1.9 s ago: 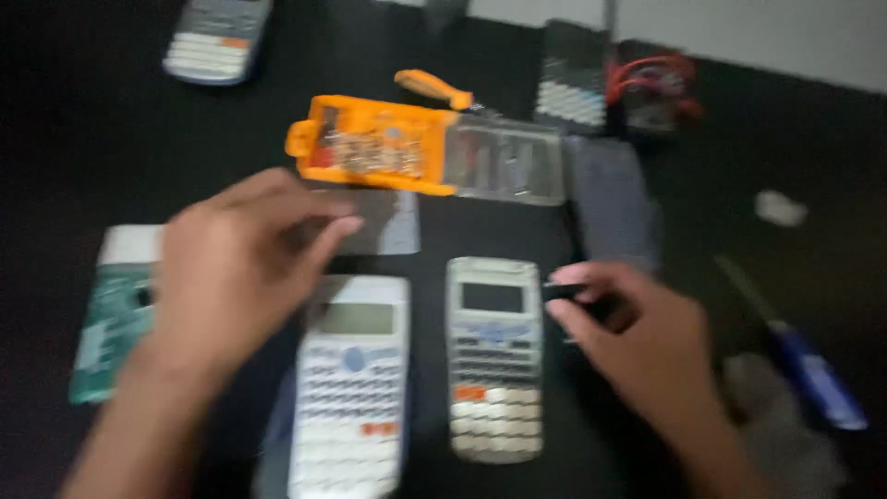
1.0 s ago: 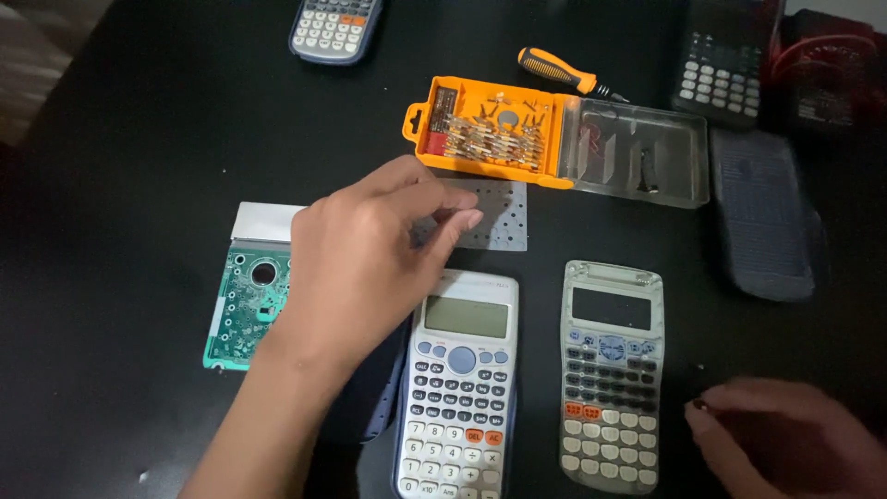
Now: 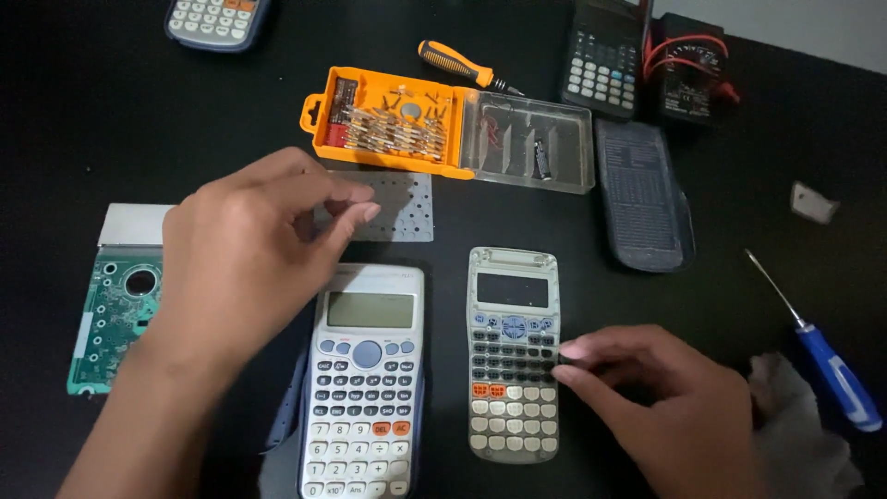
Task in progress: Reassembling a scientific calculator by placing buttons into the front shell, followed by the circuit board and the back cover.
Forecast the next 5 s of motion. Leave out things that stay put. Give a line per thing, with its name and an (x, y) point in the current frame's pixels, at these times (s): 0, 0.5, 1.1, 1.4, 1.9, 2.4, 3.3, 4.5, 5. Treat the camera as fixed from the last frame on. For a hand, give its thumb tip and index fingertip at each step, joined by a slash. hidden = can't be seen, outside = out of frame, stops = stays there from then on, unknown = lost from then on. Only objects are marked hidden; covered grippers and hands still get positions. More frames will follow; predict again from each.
small black calculator button: (591, 335) (591, 335) (591, 335) (591, 335) (585, 343) (556, 343) (530, 348) (532, 339) hidden
right hand: (571, 377)/(576, 338) (560, 359)/(561, 321) (573, 351)/(577, 311) (598, 351)/(601, 309) (592, 363)/(609, 322) (566, 368)/(574, 327) (544, 370)/(536, 325) (541, 356)/(542, 317) (518, 480)/(522, 293)

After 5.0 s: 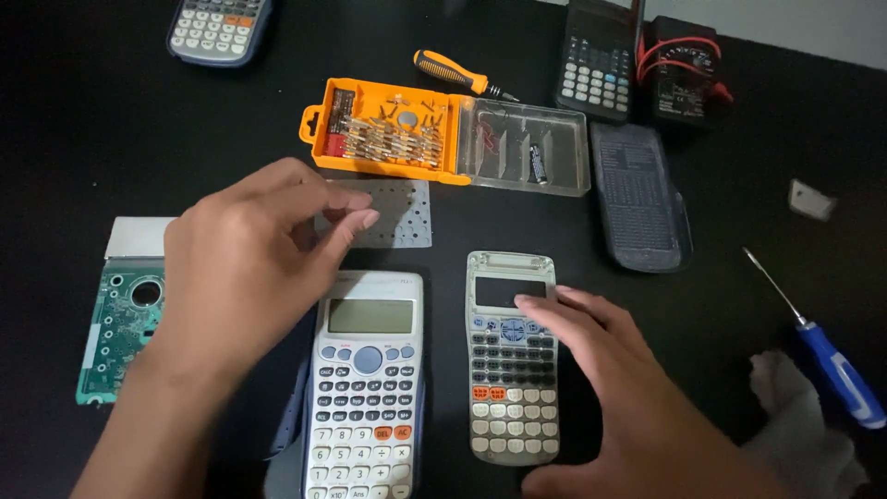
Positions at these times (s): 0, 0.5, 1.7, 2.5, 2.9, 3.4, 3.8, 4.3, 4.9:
gray rubber keypad membrane: (378, 212) (378, 212) (378, 212) (378, 212) (378, 212) (378, 212) (378, 223) (408, 194) (607, 341)
left hand: (367, 221)/(365, 204) (364, 220)/(364, 206) (367, 238)/(366, 228) (361, 255)/(363, 218) (365, 259)/(364, 223) (363, 254)/(363, 222) (362, 248)/(369, 226) (388, 233)/(389, 203) (568, 391)/(569, 286)
right hand: (520, 490)/(522, 301) (522, 487)/(518, 303) (533, 434)/(531, 315) (525, 452)/(520, 312) (538, 448)/(515, 317) (515, 475)/(518, 320) (522, 432)/(515, 311) (546, 417)/(555, 299) (610, 372)/(608, 279)

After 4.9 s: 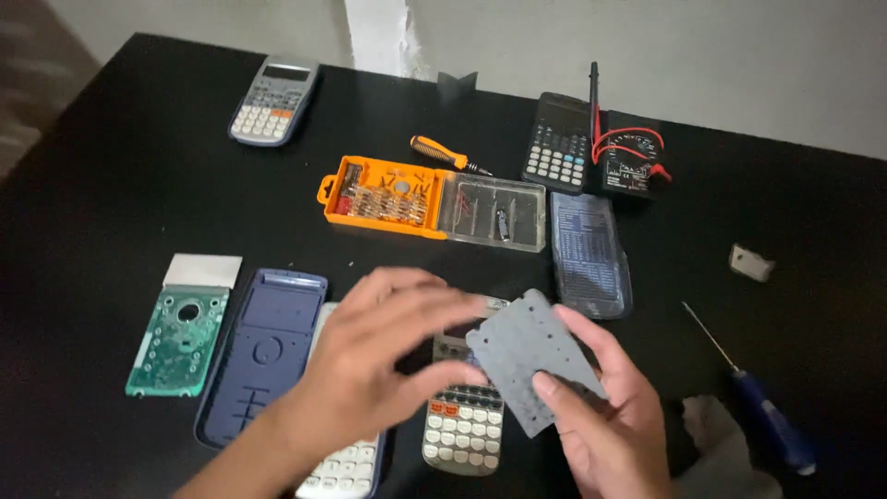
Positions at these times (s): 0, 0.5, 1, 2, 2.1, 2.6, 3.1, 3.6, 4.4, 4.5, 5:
gray rubber keypad membrane: (535, 360) (513, 365) (490, 348) (496, 338) (516, 366) (475, 407) (478, 404) (478, 406) (476, 407) stops
left hand: (486, 389)/(481, 306) (468, 349)/(472, 303) (447, 330)/(443, 279) (448, 352)/(447, 294) (458, 390)/(463, 325) (440, 456)/(439, 425) (440, 439)/(423, 414) (441, 450)/(422, 421) (443, 416)/(445, 369) (444, 410)/(464, 354) (443, 445)/(482, 363)
right hand: (537, 386)/(551, 315) (543, 393)/(541, 320) (561, 361)/(527, 334) (575, 359)/(535, 340) (571, 365)/(548, 340) (499, 413)/(514, 344) (491, 432)/(499, 351) (491, 431)/(500, 354) (489, 428)/(496, 358) (487, 427)/(495, 357) (486, 421)/(491, 358)

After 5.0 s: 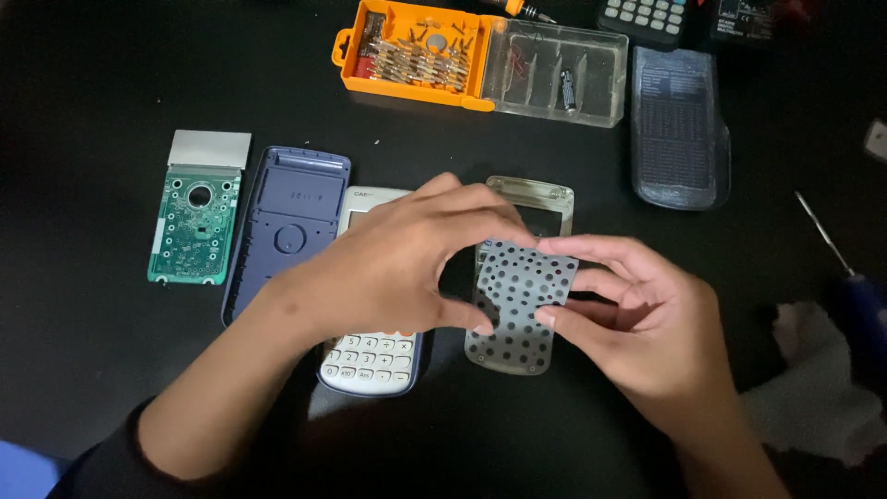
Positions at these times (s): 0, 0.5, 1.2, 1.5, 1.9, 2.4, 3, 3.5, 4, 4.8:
left hand: (485, 338)/(536, 250) (483, 356)/(533, 249) (483, 353)/(526, 251) (483, 354)/(522, 252) (488, 308)/(516, 227) (487, 257)/(499, 231) (488, 252)/(490, 244) (490, 258)/(490, 247) (507, 280)/(505, 249) (502, 267)/(509, 244)
right hand: (535, 315)/(545, 246) (535, 316)/(544, 247) (532, 313)/(547, 247) (547, 299)/(558, 246) (547, 293)/(561, 240) (563, 274)/(560, 245) (555, 276)/(553, 245) (549, 269)/(551, 249) (544, 271)/(546, 241) (529, 287)/(527, 257)

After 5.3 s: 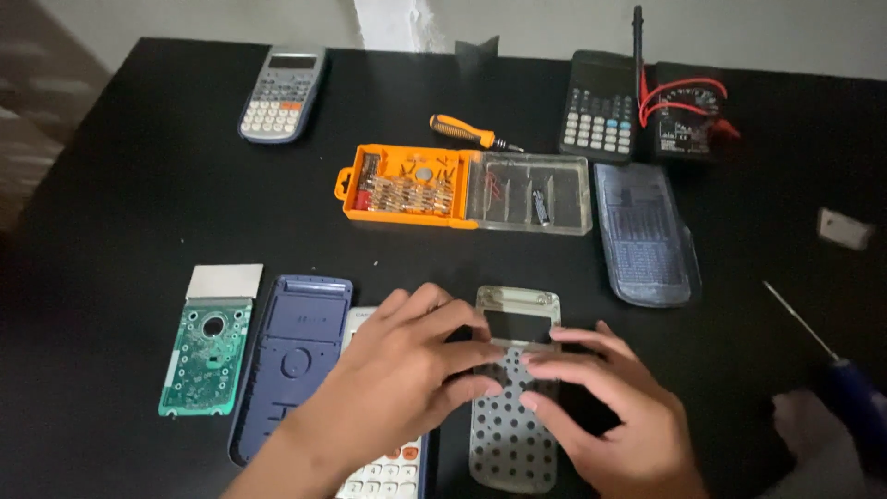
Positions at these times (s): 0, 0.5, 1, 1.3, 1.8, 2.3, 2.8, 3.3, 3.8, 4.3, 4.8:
left hand: (498, 386)/(502, 355) (508, 478)/(544, 359) (495, 463)/(534, 350) (495, 463)/(532, 345) (498, 461)/(528, 344) (511, 442)/(521, 344) (507, 452)/(521, 338) (515, 446)/(525, 338) (549, 451)/(538, 429) (537, 479)/(529, 427) (537, 483)/(538, 457)
right hand: (527, 399)/(526, 369) (556, 374)/(544, 352) (538, 389)/(545, 355) (531, 399)/(545, 356) (531, 400)/(542, 355) (535, 404)/(543, 351) (526, 411)/(541, 347) (524, 416)/(539, 350) (523, 415)/(536, 348) (520, 411)/(537, 352) (528, 380)/(541, 347)

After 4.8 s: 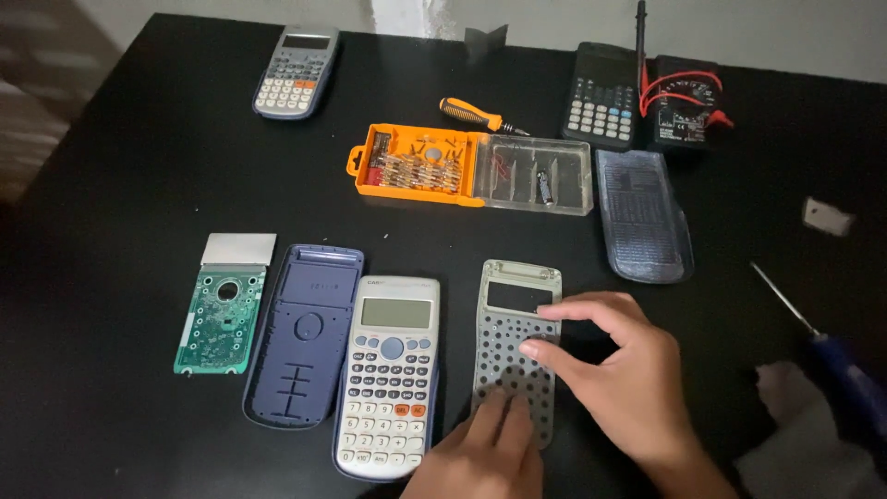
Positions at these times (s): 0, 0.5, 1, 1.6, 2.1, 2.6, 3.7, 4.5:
gray rubber keypad membrane: (516, 371) (515, 373) (529, 384) (529, 384) (529, 384) (529, 384) hidden hidden
green circuit board with display: (224, 304) (224, 304) (224, 304) (236, 300) (197, 296) (500, 378) (531, 352) (528, 359)
left hand: (534, 443)/(534, 421) (526, 431)/(523, 407) (387, 372)/(393, 326) (264, 277)/(200, 223) (169, 252)/(172, 229) (504, 308)/(505, 265) (468, 465)/(459, 417) (501, 450)/(495, 420)
right hand: (528, 346)/(541, 315) (535, 326)/(542, 309) (536, 316)/(543, 297) (563, 313)/(561, 293) (575, 306)/(571, 293) (580, 330)/(565, 281) (563, 320)/(568, 278) (555, 322)/(561, 283)

